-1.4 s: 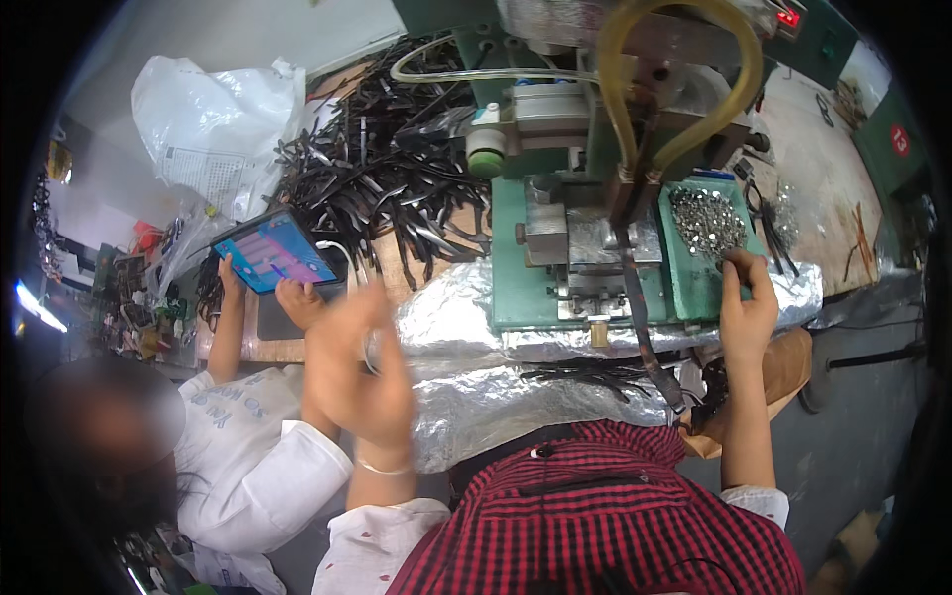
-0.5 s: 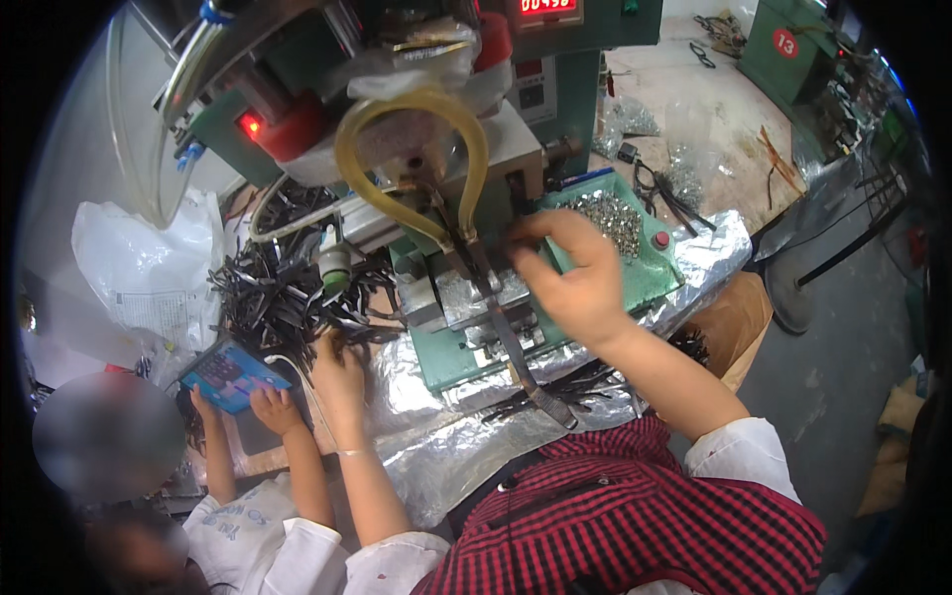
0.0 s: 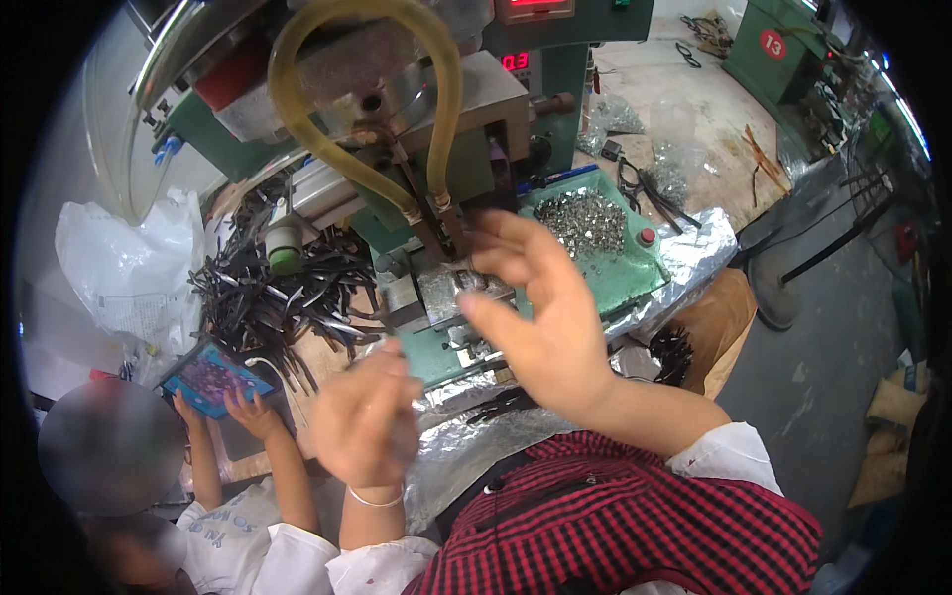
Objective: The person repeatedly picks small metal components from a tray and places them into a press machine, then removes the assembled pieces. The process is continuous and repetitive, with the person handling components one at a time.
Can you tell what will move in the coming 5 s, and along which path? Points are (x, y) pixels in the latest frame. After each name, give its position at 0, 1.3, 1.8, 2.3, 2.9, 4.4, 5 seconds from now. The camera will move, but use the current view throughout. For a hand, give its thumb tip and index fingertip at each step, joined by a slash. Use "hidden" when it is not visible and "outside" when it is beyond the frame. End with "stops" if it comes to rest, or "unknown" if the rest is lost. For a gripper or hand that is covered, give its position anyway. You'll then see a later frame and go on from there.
black plastic strip: (399, 372) (497, 355) (497, 355) (497, 355) hidden hidden hidden
black plastic strip: hidden hidden hidden (301, 337) (254, 297) (505, 355) (505, 355)
left hand: (410, 366)/(400, 357) (310, 375)/(300, 377) (325, 346)/(317, 340) (263, 347)/(272, 326) (298, 288)/(289, 267) (290, 310)/(289, 295) (323, 323)/(318, 314)
right hand: (462, 301)/(481, 215) (603, 260)/(608, 253) (615, 268)/(618, 253) (529, 238)/(521, 227) (468, 293)/(488, 213) (598, 247)/(596, 237) (531, 252)/(525, 229)

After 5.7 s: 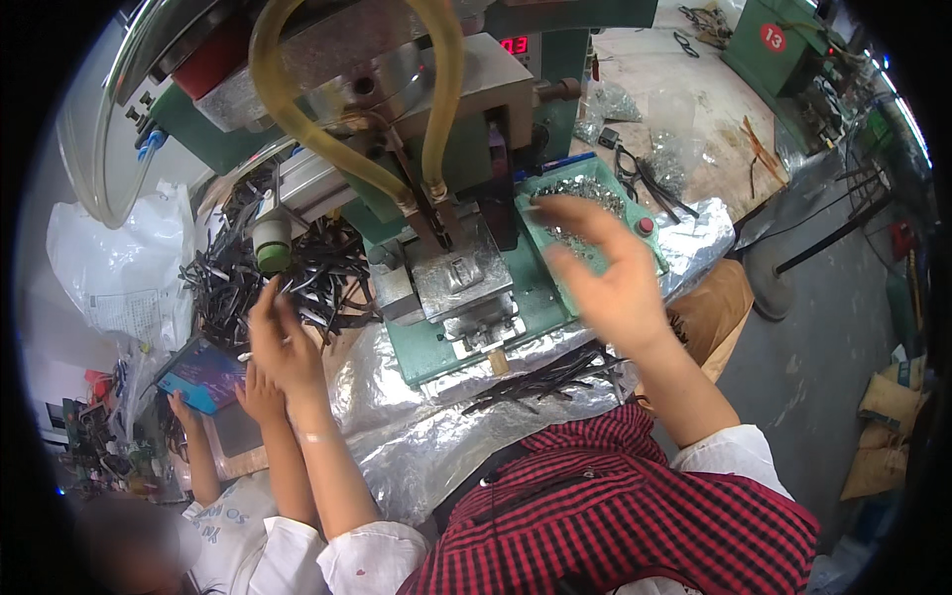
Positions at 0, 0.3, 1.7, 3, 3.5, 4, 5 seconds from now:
black plastic strip: (283, 305) (492, 333) (506, 348) hidden hidden hidden hidden
black plastic strip: hidden hidden hidden (495, 333) (496, 342) (500, 353) (500, 353)
left hand: (285, 299)/(273, 282) (492, 355)/(484, 344) (321, 325)/(314, 321) (509, 356)/(504, 347) (514, 342)/(505, 336) (281, 337)/(280, 321) (285, 302)/(292, 291)
right hand: (551, 254)/(545, 200) (586, 275)/(574, 256) (583, 247)/(581, 235) (492, 283)/(487, 196) (589, 275)/(595, 261) (580, 258)/(580, 244) (478, 256)/(489, 217)

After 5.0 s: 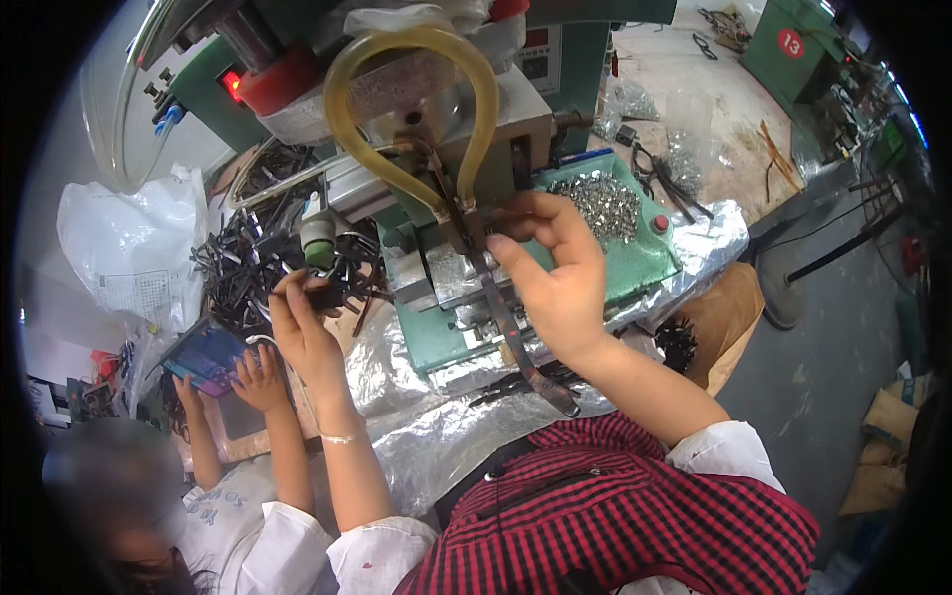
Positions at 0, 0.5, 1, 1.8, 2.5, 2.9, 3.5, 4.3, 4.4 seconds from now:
black plastic strip: (315, 289) (503, 321) (508, 329) (506, 339) (506, 339) hidden hidden hidden hidden
black plastic strip: hidden hidden hidden hidden (343, 296) (328, 302) (503, 321) (520, 345) (520, 345)
left hand: (296, 285)/(304, 275) (514, 338)/(512, 337) (521, 325)/(519, 324) (357, 306)/(348, 299) (336, 295)/(340, 281) (319, 301)/(316, 281) (519, 343)/(530, 328) (335, 293)/(333, 277) (339, 295)/(338, 282)
right hand: (495, 245)/(507, 206) (509, 257)/(511, 178) (613, 260)/(614, 243) (645, 247)/(643, 236) (491, 242)/(507, 196) (496, 294)/(502, 206) (631, 215)/(626, 200) (594, 235)/(591, 226) (592, 236)/(589, 227)

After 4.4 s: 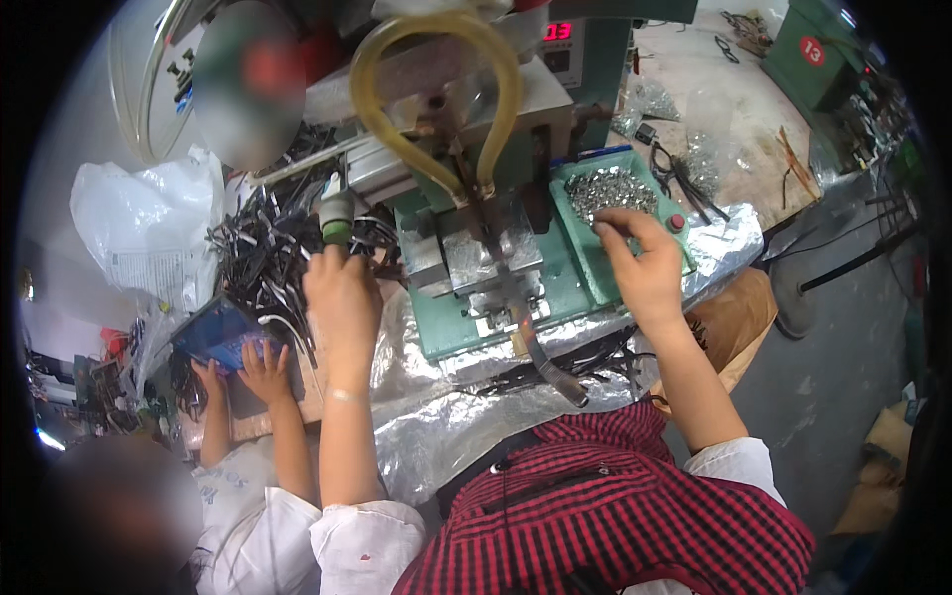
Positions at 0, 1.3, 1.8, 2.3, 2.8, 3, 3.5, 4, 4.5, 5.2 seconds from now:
black plastic strip: hidden (517, 308) (521, 321) (526, 330) (526, 330) (526, 330) hidden hidden hidden hidden
black plastic strip: hidden hidden hidden hidden hidden hidden (337, 299) (519, 308) (525, 329) (525, 329)
left hand: (354, 280)/(353, 267) (535, 344)/(529, 339) (538, 329)/(529, 323) (323, 297)/(317, 277) (300, 257)/(283, 242) (318, 263)/(315, 245) (313, 322)/(309, 304) (548, 328)/(534, 325) (484, 375)/(484, 357) (348, 278)/(336, 274)
right hand: (607, 232)/(605, 223) (519, 263)/(528, 173) (643, 258)/(648, 245) (638, 232)/(633, 216) (667, 263)/(666, 251) (569, 232)/(563, 213) (484, 245)/(505, 177) (649, 190)/(657, 157) (613, 254)/(619, 247) (672, 256)/(673, 245)

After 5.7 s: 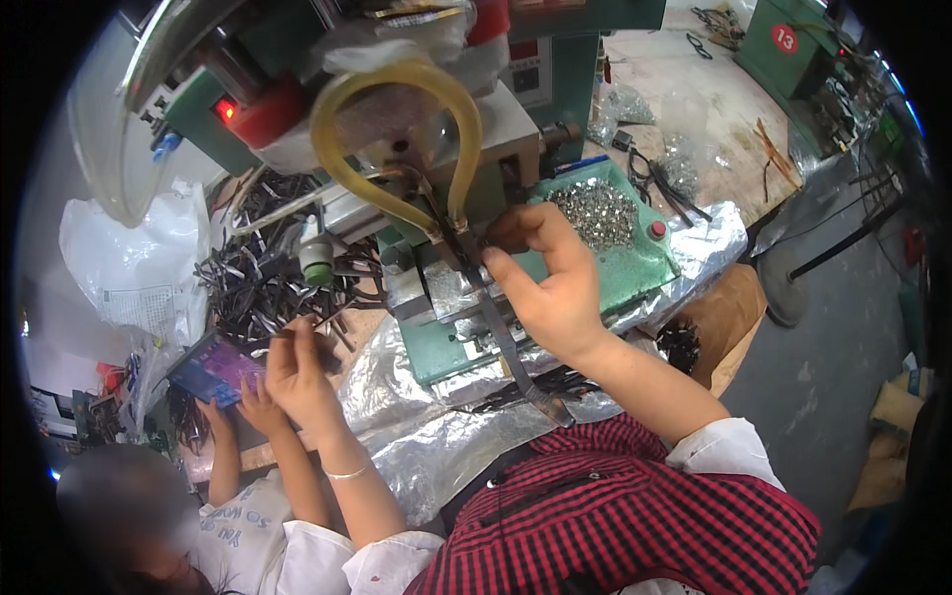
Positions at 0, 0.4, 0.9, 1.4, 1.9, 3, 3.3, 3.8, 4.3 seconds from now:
black plastic strip: (309, 330) (315, 298) (503, 335) (528, 341) (526, 351) hidden hidden hidden hidden
black plastic strip: hidden hidden hidden hidden hidden (358, 355) (515, 336) (515, 340) (525, 349)
left hand: (300, 324)/(301, 313) (303, 304)/(295, 294) (544, 364)/(531, 359) (522, 402)/(511, 387) (343, 285)/(323, 291) (350, 363)/(341, 354) (512, 353)/(519, 358) (519, 355)/(516, 354) (294, 357)/(298, 336)
right hand: (492, 250)/(498, 224) (468, 291)/(483, 206) (620, 240)/(615, 217) (603, 264)/(606, 257) (592, 246)/(586, 236) (481, 302)/(493, 220) (607, 266)/(598, 245) (607, 268)/(614, 256) (611, 239)/(611, 227)

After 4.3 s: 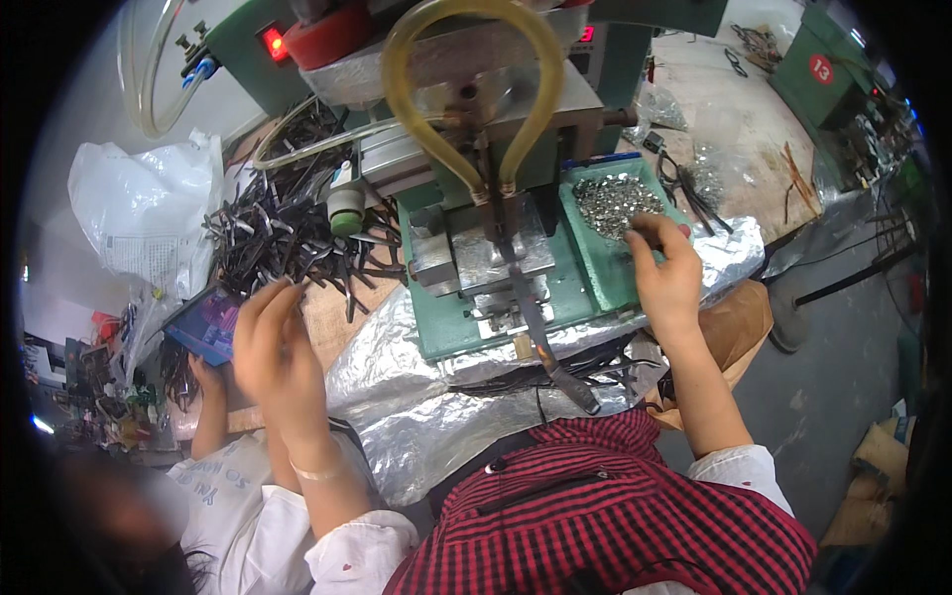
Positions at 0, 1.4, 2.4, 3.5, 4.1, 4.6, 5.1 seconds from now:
black plastic strip: hidden (517, 319) (521, 343) (521, 343) hidden hidden hidden
black plastic strip: hidden hidden hidden (344, 290) (519, 321) (525, 331) (527, 342)
left hand: (298, 319)/(305, 297) (541, 359)/(531, 357) (344, 276)/(333, 287) (318, 279)/(340, 282) (526, 327)/(536, 325) (523, 341)/(534, 323) (376, 287)/(354, 302)
right hand: (635, 236)/(637, 224) (525, 270)/(532, 184) (614, 236)/(617, 228) (506, 232)/(527, 193) (640, 256)/(635, 237) (632, 254)/(640, 251) (622, 226)/(621, 213)

